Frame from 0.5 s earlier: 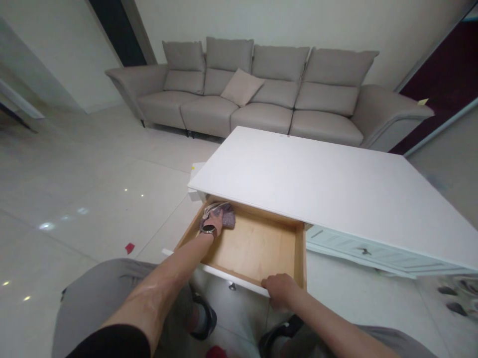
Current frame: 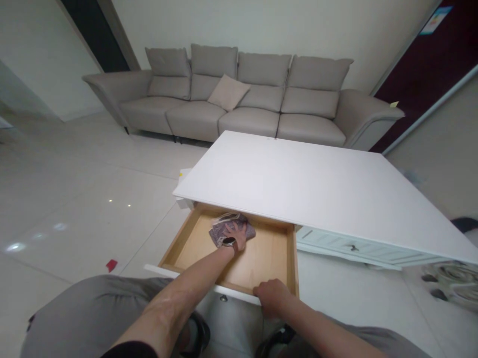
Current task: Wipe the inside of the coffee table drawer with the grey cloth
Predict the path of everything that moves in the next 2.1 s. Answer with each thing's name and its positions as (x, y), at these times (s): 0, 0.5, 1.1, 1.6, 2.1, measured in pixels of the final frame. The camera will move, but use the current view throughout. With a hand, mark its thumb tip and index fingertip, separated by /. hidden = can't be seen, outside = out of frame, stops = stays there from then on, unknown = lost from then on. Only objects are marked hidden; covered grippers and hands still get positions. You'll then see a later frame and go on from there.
grey patterned cloth: (232, 229) (271, 236) (230, 227) (211, 230) (207, 255)
wooden drawer with white front: (230, 255) (225, 248) (234, 252) (240, 252) (241, 250)
left hand: (243, 240)/(244, 224) (276, 251)/(284, 236) (229, 239)/(239, 224) (209, 241)/(213, 232) (202, 263)/(202, 260)

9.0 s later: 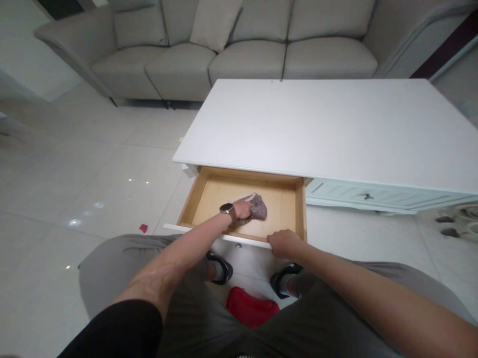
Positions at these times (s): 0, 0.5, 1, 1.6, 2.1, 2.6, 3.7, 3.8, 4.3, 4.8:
grey patterned cloth: (255, 207) (278, 216) (249, 198) (220, 182) (243, 185) (269, 189) (193, 187) (196, 191) (265, 211) (187, 199)
wooden drawer with white front: (243, 209) (241, 207) (242, 208) (241, 209) (239, 206) (243, 208) (244, 202) (244, 200) (244, 196) (245, 200)
left hand: (253, 215)/(255, 212) (279, 229)/(283, 222) unknown
right hand: (275, 248)/(272, 243) (276, 251)/(271, 244) (276, 249)/(273, 243) (276, 249)/(273, 245) (276, 251)/(272, 244) (276, 251)/(272, 243) (276, 230)/(281, 226) (276, 226)/(282, 224) (280, 228)/(285, 219) (301, 231)/(297, 225)

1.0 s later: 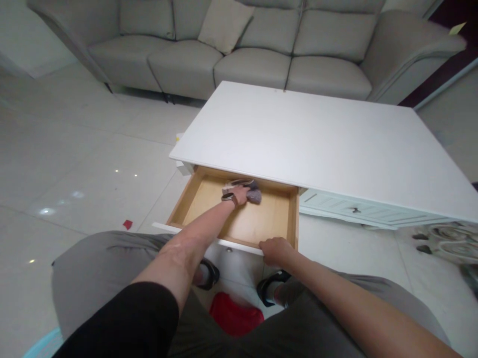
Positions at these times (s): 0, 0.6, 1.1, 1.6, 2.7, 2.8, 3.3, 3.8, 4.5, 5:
grey patterned cloth: (243, 203) (216, 184) (238, 189) (264, 195) (188, 187) (190, 192) (259, 218) (181, 199) (287, 229) (245, 220)
wooden drawer with white front: (236, 212) (235, 213) (233, 210) (237, 213) (239, 206) (238, 204) (239, 200) (240, 205) stops
right hand: (266, 256)/(264, 250) (266, 256)/(264, 252) (266, 258)/(263, 251) (267, 258)/(263, 250) (268, 237)/(273, 234) (268, 233)/(274, 231) (272, 235)/(277, 226) (293, 239)/(289, 233) (318, 237)/(307, 227) (321, 235)/(309, 223)

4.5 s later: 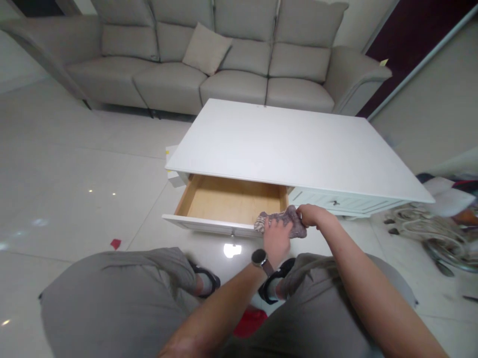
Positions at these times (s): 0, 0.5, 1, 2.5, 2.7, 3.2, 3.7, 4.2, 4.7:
grey patterned cloth: (282, 222) (244, 218) (240, 227) (290, 227) (273, 211) (282, 200) (283, 195) (242, 200) (229, 204)
left hand: (286, 234)/(292, 225) (245, 229)/(250, 220) (240, 237)/(246, 227) (279, 233)/(294, 233) (266, 206)/(272, 203) (282, 203)/(285, 195) (285, 201)/(288, 192) (235, 197)/(244, 191) (232, 214)/(236, 211)
right hand: (308, 226)/(298, 220) (310, 223)/(299, 216) (311, 221)/(303, 218) (312, 211)/(307, 210) (312, 211)/(308, 211) (307, 210)/(304, 209) (304, 211)/(302, 210) (303, 213)/(301, 212) (297, 213)/(294, 212)

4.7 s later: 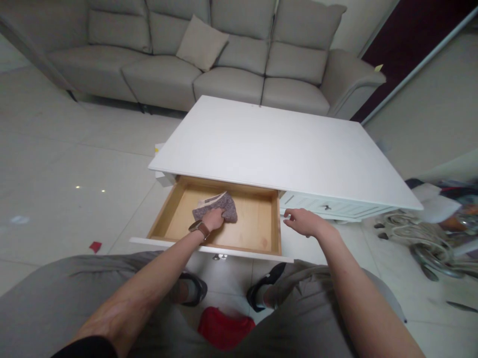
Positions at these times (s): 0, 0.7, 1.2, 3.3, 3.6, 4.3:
grey patterned cloth: (218, 208) (250, 205) (196, 198) (234, 206) (196, 202) (218, 230)
left hand: (221, 219)/(225, 215) (254, 218)/(265, 217) (188, 210)/(199, 205) (225, 215)/(231, 211) (190, 208)/(196, 204) (209, 222)/(221, 204)
right hand: (286, 221)/(284, 218) (282, 217)/(281, 216) (290, 223)/(289, 221) (279, 227)/(277, 227) (261, 247)/(260, 239) (230, 228)/(230, 213)

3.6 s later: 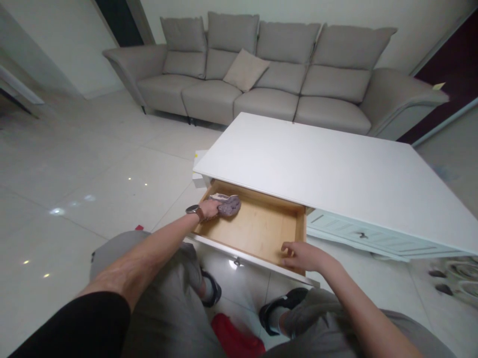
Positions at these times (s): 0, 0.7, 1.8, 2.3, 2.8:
grey patterned cloth: (226, 205) (248, 234) (258, 223) (250, 238) (168, 189)
wooden drawer with white front: (250, 226) (250, 226) (249, 214) (237, 214) (249, 212)
left hand: (220, 210)/(225, 207) (243, 224)/(254, 210) (221, 227)/(227, 228) (232, 220)/(248, 204) (175, 185)/(174, 179)
right hand: (285, 261)/(284, 253) (260, 234)/(259, 220) (272, 234)/(265, 225) (259, 234)/(257, 219) (275, 246)/(272, 230)

